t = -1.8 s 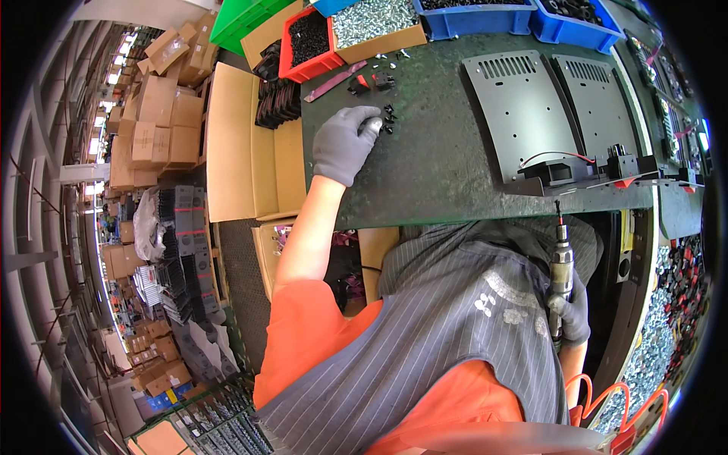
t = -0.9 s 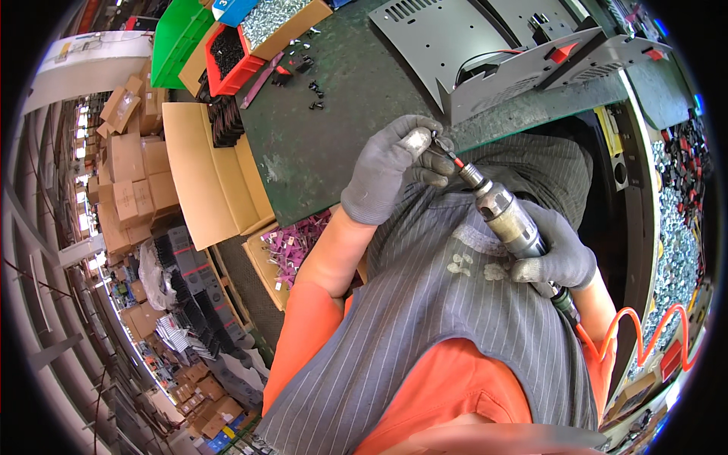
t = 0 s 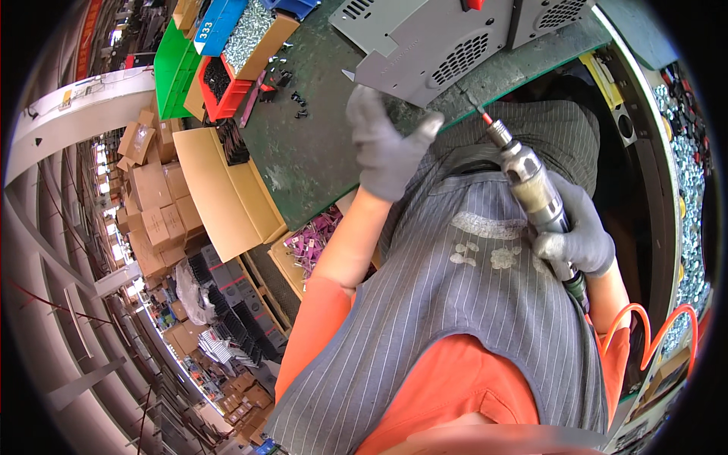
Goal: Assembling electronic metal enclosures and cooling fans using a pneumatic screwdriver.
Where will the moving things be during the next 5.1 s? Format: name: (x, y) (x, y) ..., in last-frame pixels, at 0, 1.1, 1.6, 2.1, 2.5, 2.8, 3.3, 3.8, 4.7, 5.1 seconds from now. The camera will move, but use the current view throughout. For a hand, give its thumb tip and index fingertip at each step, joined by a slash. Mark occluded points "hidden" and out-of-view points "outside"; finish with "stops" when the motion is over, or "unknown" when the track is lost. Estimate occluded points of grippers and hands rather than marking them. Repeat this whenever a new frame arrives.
pneumatic screwdriver: (537, 199) (538, 200) (519, 198) (512, 194) (509, 203) (511, 206) (519, 185) (525, 180) (526, 210) (532, 204)
left hand: (434, 110)/(393, 81) (337, 107)/(326, 87) (305, 102)/(298, 107) (307, 114)/(297, 107) (380, 131)/(398, 121) (403, 127)/(418, 121) (434, 115)/(423, 77) (373, 109)/(364, 88) (405, 128)/(420, 119) (444, 111)/(456, 103)
right hand: (535, 256)/(518, 191) (523, 262)/(513, 185) (503, 249)/(493, 184) (496, 246)/(482, 182) (491, 258)/(476, 182) (499, 259)/(489, 183) (509, 226)/(504, 172) (510, 221)/(503, 169) (527, 263)/(506, 191) (533, 261)/(520, 184)

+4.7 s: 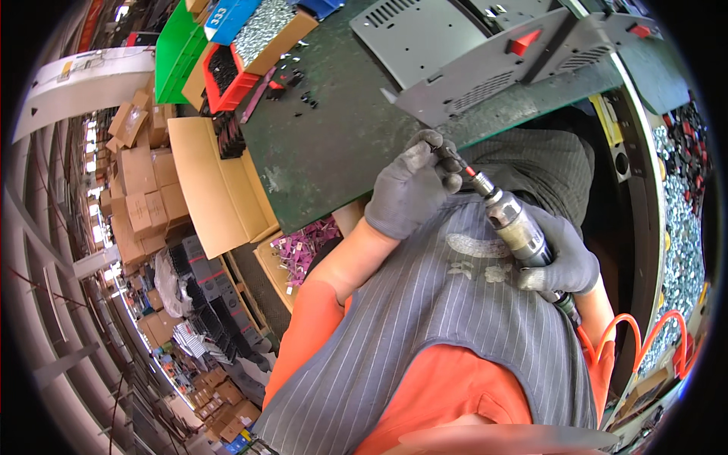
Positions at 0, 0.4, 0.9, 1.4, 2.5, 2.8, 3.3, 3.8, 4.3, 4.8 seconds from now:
pneumatic screwdriver: (520, 233) (540, 229) (552, 223) (578, 186) (564, 163) (600, 200) (642, 209) (643, 177) (682, 214) (682, 214)
gray metal chassis with fan: (444, 55) (444, 55) (444, 55) (444, 55) (444, 58) (443, 62) (364, 72) (290, 180) (301, 156) (295, 149)
gray metal chassis with fan: (574, 43) (574, 43) (574, 43) (574, 43) (574, 43) (574, 43) (574, 43) (574, 43) outside outside
left hand: (419, 148)/(434, 140) (459, 135)/(471, 129) (470, 129)/(485, 123) (446, 152)/(421, 140) (462, 119)/(452, 66) (458, 120)/(439, 77) (267, 121)/(292, 88) (199, 182)/(195, 164) (323, 158)/(297, 137) (320, 150)/(293, 131)
right hand: (523, 286)/(506, 216) (527, 285)/(519, 210) (534, 277)/(524, 206) (545, 234)/(543, 175) (548, 211)/(539, 161) (587, 245)/(582, 197) (654, 204)/(640, 199) (624, 140)/(624, 124) unknown

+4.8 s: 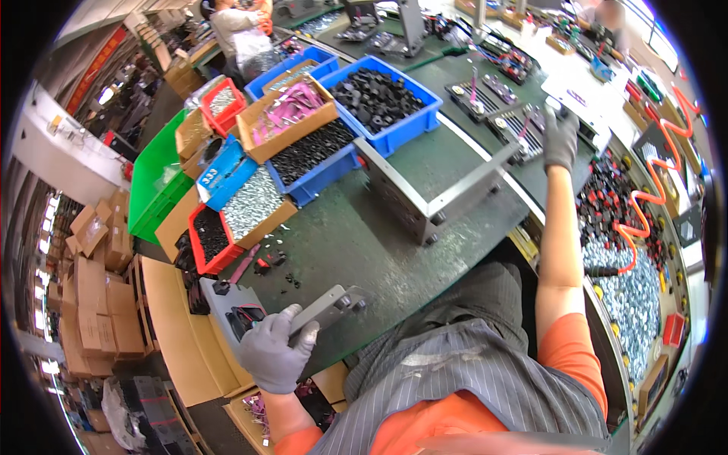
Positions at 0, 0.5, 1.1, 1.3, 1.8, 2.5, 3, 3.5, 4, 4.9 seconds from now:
gray metal chassis with fan: (293, 323) (294, 319) (299, 311) (303, 302) (293, 310) (300, 320) stops
gray metal chassis with fan: (438, 205) (438, 205) (438, 205) (438, 205) (438, 205) (458, 193) (421, 227) (423, 225) (427, 229) (415, 234)
front control panel with knobs: (523, 131) (526, 97) (325, 211) (317, 212) (310, 222) (322, 229) stops
front control panel with knobs: (482, 96) (482, 96) (482, 96) (482, 96) (482, 96) (482, 96) (475, 96) (474, 120) (452, 148) (449, 151)
left hand: (319, 325)/(294, 309) (321, 322)/(297, 304) (318, 315)/(296, 303) (325, 307)/(300, 299) (323, 307)/(297, 301) (457, 211)/(453, 179) (429, 243)/(416, 223) (428, 241)/(416, 216) (427, 240)/(415, 218) (228, 241)/(219, 235)
right hand: (541, 110)/(561, 114) (540, 121)/(534, 127) (346, 233)/(345, 213) (333, 236)/(328, 220) (321, 245)/(317, 233) (518, 119)/(519, 121) (477, 108)/(484, 118) (492, 125)/(488, 100) (468, 151)/(460, 141) (518, 264)/(508, 262)

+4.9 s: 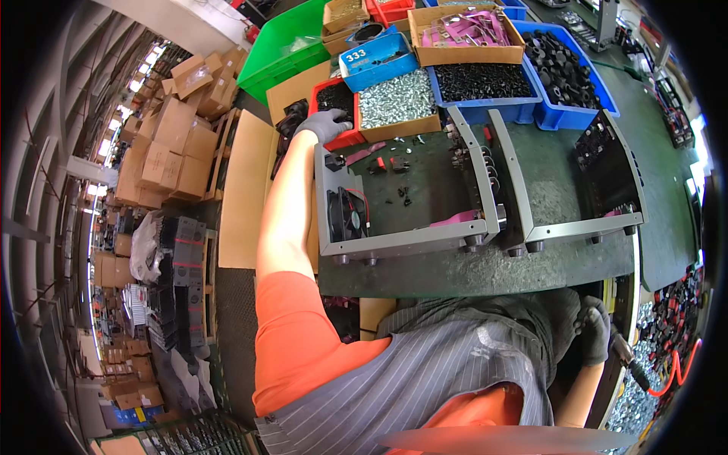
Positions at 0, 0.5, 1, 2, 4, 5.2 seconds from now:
pneumatic screwdriver: (622, 350) (622, 350) (617, 353) (603, 348) (605, 352) (621, 312)
gray metal chassis with fan: (546, 231) (546, 231) (546, 231) (546, 231) (546, 231) (557, 220)
front control panel with knobs: (609, 165) (609, 165) (609, 165) (609, 165) (609, 165) (621, 178)
left hand: (348, 126)/(340, 116) (330, 122)/(337, 118) (307, 97)/(314, 99) (543, 268)/(553, 270) (599, 269)/(599, 272) (599, 230)/(589, 208)
right hand: (595, 311)/(587, 301) (615, 380)/(610, 376) (607, 363)/(622, 341) (582, 373)/(600, 336) (588, 378)/(576, 332) (597, 328)/(602, 296)

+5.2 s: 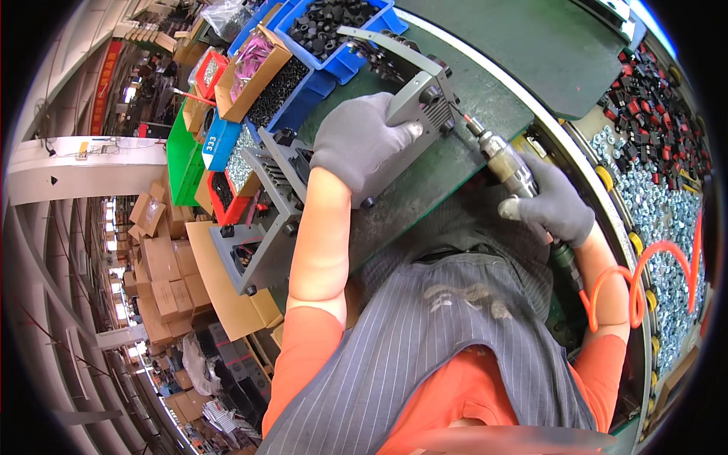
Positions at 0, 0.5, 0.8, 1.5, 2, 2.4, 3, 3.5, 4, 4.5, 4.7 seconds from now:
pneumatic screwdriver: (514, 176) (526, 222) (527, 237) (497, 267) (526, 232) (528, 195) (528, 185) (527, 176) (502, 226) (503, 241) (489, 252)
gray metal chassis with fan: (370, 154) (360, 168) (360, 168) (360, 168) (360, 168) (362, 154) stops
front control panel with knobs: (398, 59) (424, 79) (424, 79) (424, 79) (424, 79) (414, 63) stops
left hand: (415, 124)/(395, 114) (405, 186)/(422, 181) (432, 187)/(455, 180) (427, 186)/(450, 185) (425, 166)/(419, 159) (418, 103)/(394, 120) (414, 101)/(390, 114) (412, 100)/(389, 110) (419, 188)/(435, 176) (412, 169)/(436, 166) (416, 167)/(445, 171)
right hand: (507, 212)/(504, 172) (522, 265)/(515, 209) (529, 286)/(519, 233) (493, 314)/(486, 252) (520, 288)/(513, 217) (536, 239)/(511, 187) (519, 231)/(510, 167) (518, 222)/(511, 170) (489, 252)/(493, 218) (496, 278)/(491, 229) (487, 295)/(480, 243)

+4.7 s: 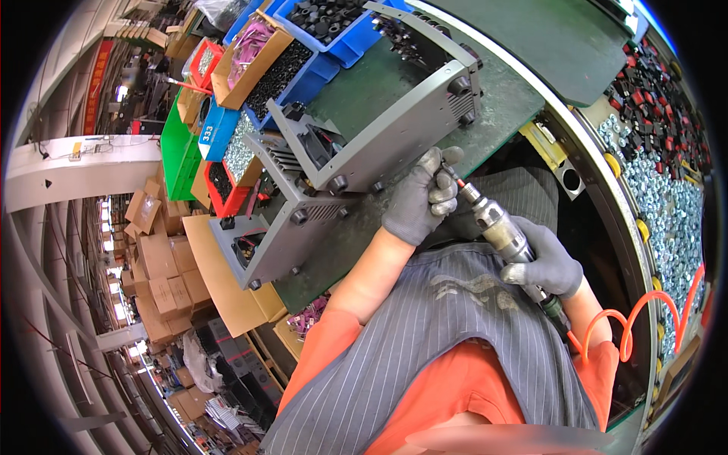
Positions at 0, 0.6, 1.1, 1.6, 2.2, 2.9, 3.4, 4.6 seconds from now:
pneumatic screwdriver: (505, 237) (508, 239) (521, 216) (527, 184) (522, 173) (516, 203) (518, 204) (431, 270)
gray metal chassis with fan: (381, 136) (381, 136) (381, 136) (384, 143) (382, 144) (404, 113) (410, 107) (410, 107)
front control panel with knobs: (423, 40) (423, 40) (423, 40) (421, 39) (415, 37) (422, 22) (431, 17) hidden
left hand: (428, 150)/(457, 155) (444, 156)/(466, 163) (480, 202)/(479, 181) (415, 138)/(409, 126) (404, 142)/(403, 128) (427, 93)/(397, 82) (417, 173)/(437, 162) (341, 216)/(357, 206)
right hand: (505, 280)/(494, 228) (507, 282)/(499, 232) (517, 253)/(512, 209) (518, 210)/(519, 176) (514, 197)/(519, 164) (507, 227)/(507, 192) (507, 227)/(507, 196) (426, 314)/(426, 266)

